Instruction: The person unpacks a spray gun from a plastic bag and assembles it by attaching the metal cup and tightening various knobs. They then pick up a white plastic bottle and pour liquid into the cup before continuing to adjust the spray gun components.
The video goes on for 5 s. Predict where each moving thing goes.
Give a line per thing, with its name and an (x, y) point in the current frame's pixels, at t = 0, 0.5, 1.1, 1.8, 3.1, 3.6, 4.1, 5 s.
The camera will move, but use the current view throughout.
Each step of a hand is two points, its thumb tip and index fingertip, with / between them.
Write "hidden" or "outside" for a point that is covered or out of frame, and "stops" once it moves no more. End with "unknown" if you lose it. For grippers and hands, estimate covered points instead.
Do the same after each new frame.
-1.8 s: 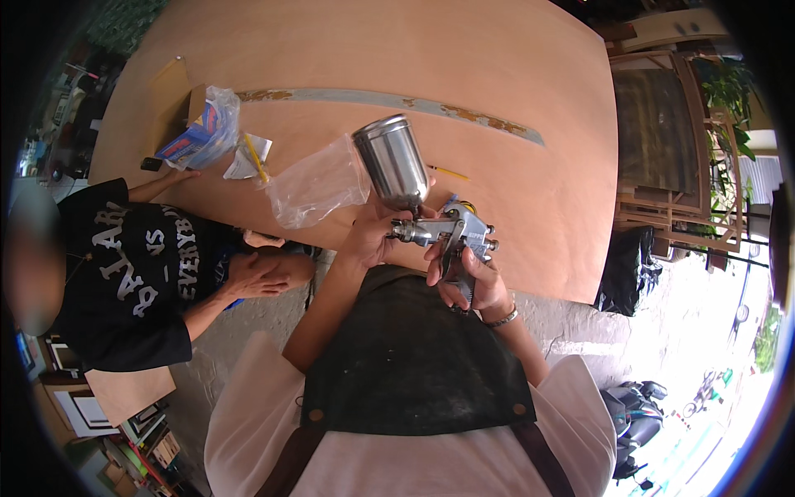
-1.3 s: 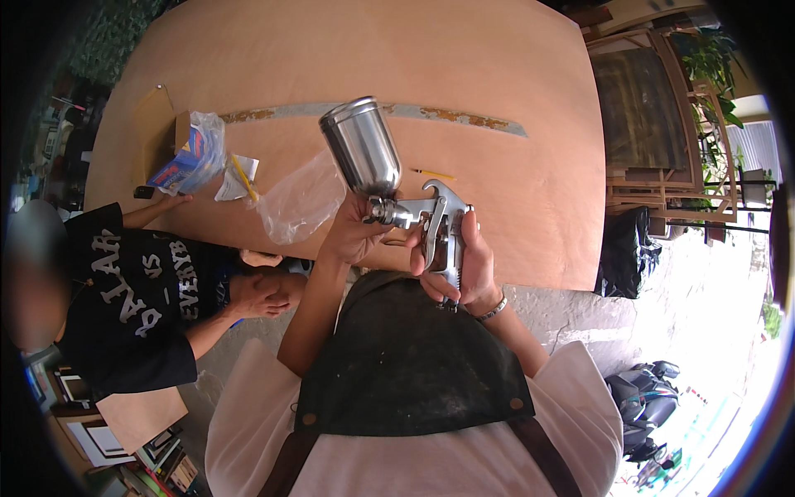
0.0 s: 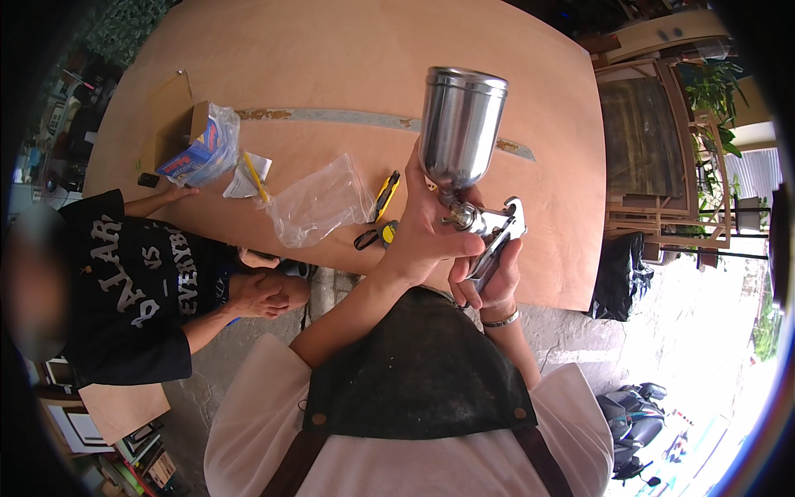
spray gun with metal cup: (468, 193) (446, 185) (427, 182) (459, 229) (467, 224) (468, 225) (475, 232) (478, 230)
left hand: (483, 243)/(434, 141) (435, 171)/(466, 179) (410, 144)/(426, 160) (441, 205)/(457, 233) (443, 215)/(456, 234) (448, 221)/(460, 241) (455, 213)/(464, 239) (454, 216)/(464, 230)
right hand: (528, 240)/(461, 228) (454, 275)/(450, 241) (443, 251)/(437, 238) (488, 191)/(476, 182) (491, 201)/(493, 171) (495, 195)/(493, 171) (494, 225)/(510, 160) (503, 202)/(504, 174)

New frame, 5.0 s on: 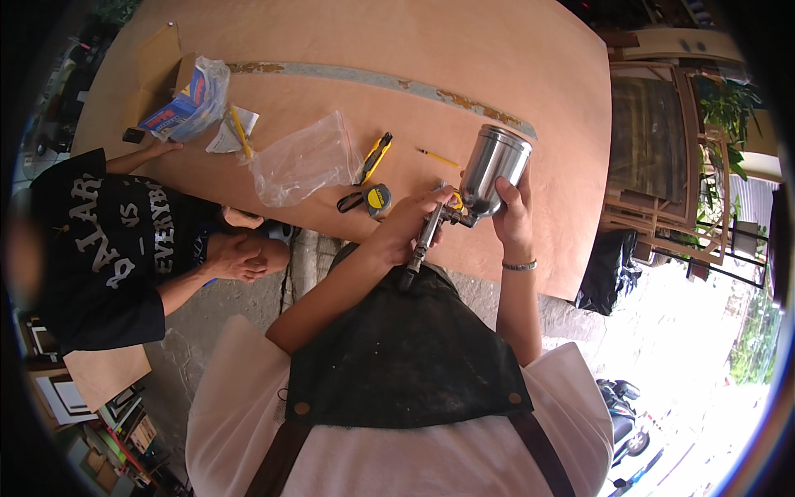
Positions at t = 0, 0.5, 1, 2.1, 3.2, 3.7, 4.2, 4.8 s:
spray gun with metal cup: (470, 204) (468, 205) (468, 203) (472, 204) (451, 228) (430, 238) (424, 239) (445, 243)
left hand: (445, 186)/(454, 201) (445, 187)/(454, 187) (443, 185)/(451, 189) (443, 182)/(452, 188) (440, 204)/(454, 202) (413, 189)/(427, 187) (400, 180)/(407, 191) (420, 199)/(421, 192)
right hand: (500, 178)/(503, 148) (500, 179)/(499, 153) (499, 178)/(499, 153) (506, 189)/(518, 141) (480, 207)/(470, 203) (443, 273)/(446, 230) (429, 307)/(458, 231) (451, 303)/(487, 212)

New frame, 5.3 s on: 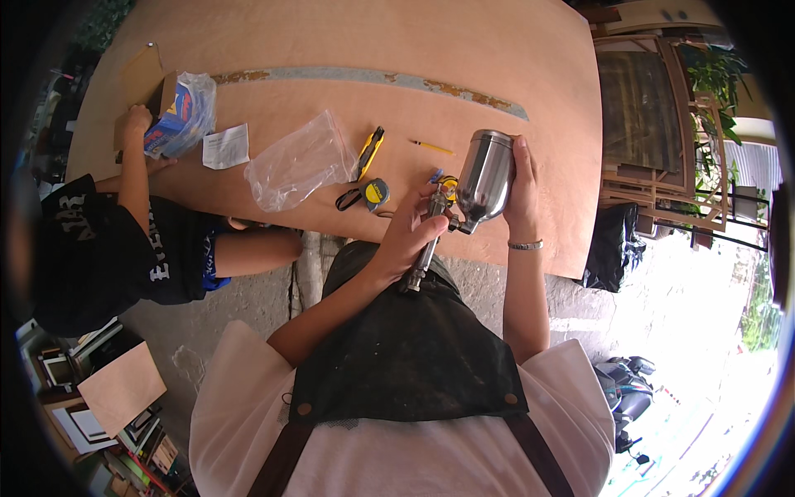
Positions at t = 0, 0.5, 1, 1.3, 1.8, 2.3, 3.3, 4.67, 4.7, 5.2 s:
spray gun with metal cup: (463, 209) (444, 206) (436, 207) (419, 224) (429, 232) (453, 197) (441, 193) stops
left hand: (444, 218)/(444, 191) (420, 194)/(435, 182) (420, 189)/(425, 181) (397, 178)/(406, 174) (401, 179)/(407, 176) (435, 206)/(437, 179) (433, 199)/(433, 179) (413, 184)/(415, 184) (415, 183)/(417, 183) (424, 174)/(427, 172)
right hand: (518, 141)/(496, 141) (486, 178)/(469, 175) (442, 236)/(463, 181) (430, 259)/(443, 204) (437, 281)/(470, 201) (503, 137)/(479, 138) (445, 216)/(444, 197) (432, 211)/(435, 195) (436, 209)/(439, 194) (458, 190)/(466, 182)

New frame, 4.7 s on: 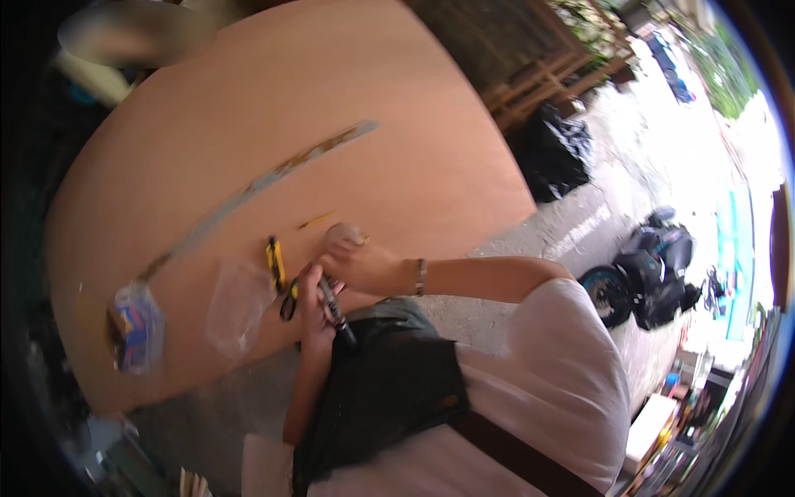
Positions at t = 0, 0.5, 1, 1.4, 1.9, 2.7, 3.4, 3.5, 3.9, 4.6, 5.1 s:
spray gun with metal cup: (333, 265) (332, 264) (340, 262) (354, 242) (347, 249) (324, 276) (479, 301) (497, 302) (554, 295) (593, 195) (586, 161)
left hand: (314, 269)/(319, 264) (310, 262)/(316, 254) (317, 266)/(320, 250) (329, 259)/(335, 252) (319, 268)/(329, 255) (304, 295)/(314, 281) (477, 310)/(477, 294) (501, 311)/(497, 294) (575, 285)/(566, 281) (604, 179)/(600, 179) (583, 147)/(579, 148)
right hand: (340, 280)/(332, 267) (345, 251)/(348, 238) (348, 221)/(338, 239) (359, 201)/(357, 188) (359, 207)/(360, 185) (334, 235)/(343, 212) (508, 268)/(496, 265) (522, 274)/(509, 272) (564, 291)/(552, 288) (601, 201)/(590, 198) (582, 141)/(581, 145)

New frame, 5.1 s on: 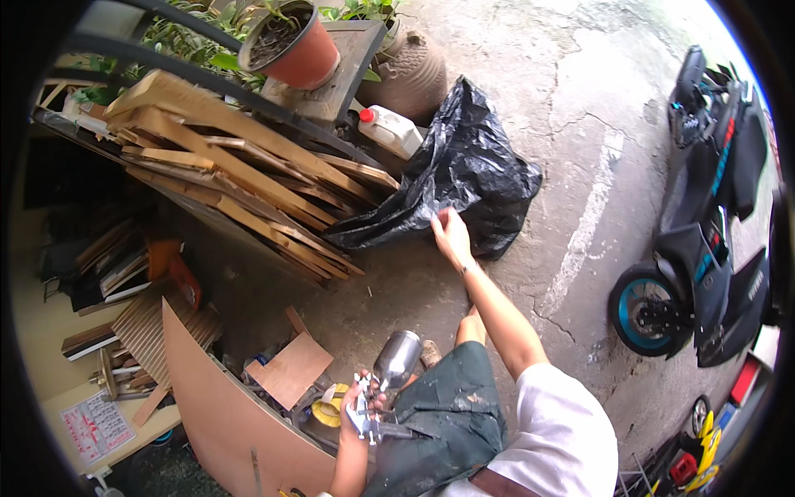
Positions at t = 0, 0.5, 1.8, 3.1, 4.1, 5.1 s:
spray gun with metal cup: (386, 383) (399, 369) (337, 424) (296, 472) (299, 471) (294, 480)
left hand: (356, 387)/(362, 373) (369, 384)/(373, 370) (316, 440)/(315, 425) (299, 474)/(305, 471) (301, 478)/(308, 472) (302, 479)/(308, 477)
right hand: (432, 218)/(440, 218) (393, 135)/(401, 124) (323, 372)/(325, 388) (265, 462)/(266, 447) (268, 454)/(276, 448) (261, 473)/(262, 455)

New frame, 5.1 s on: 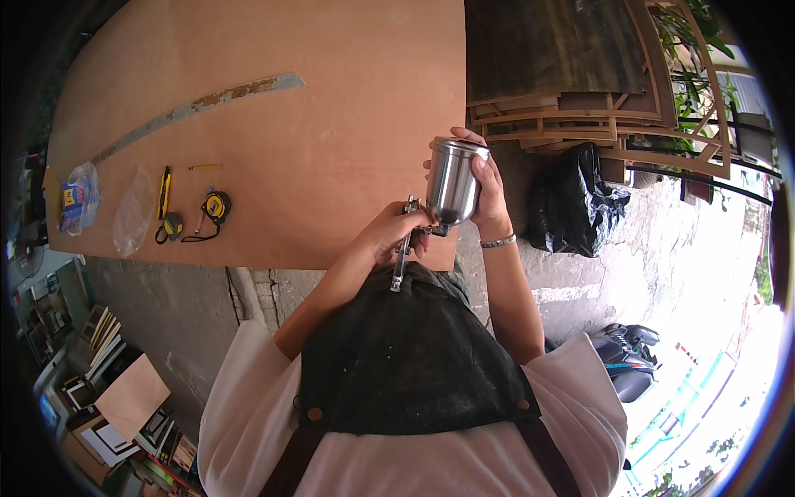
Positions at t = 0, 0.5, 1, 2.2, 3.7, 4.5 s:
spray gun with metal cup: (439, 209) (439, 211) (440, 211) (439, 214) (453, 217) (454, 223)
right hand: (478, 155)/(454, 131) (479, 155)/(454, 133) (483, 155)/(455, 135) (483, 159)/(458, 137) (474, 237)/(466, 151) (478, 260)/(464, 169)

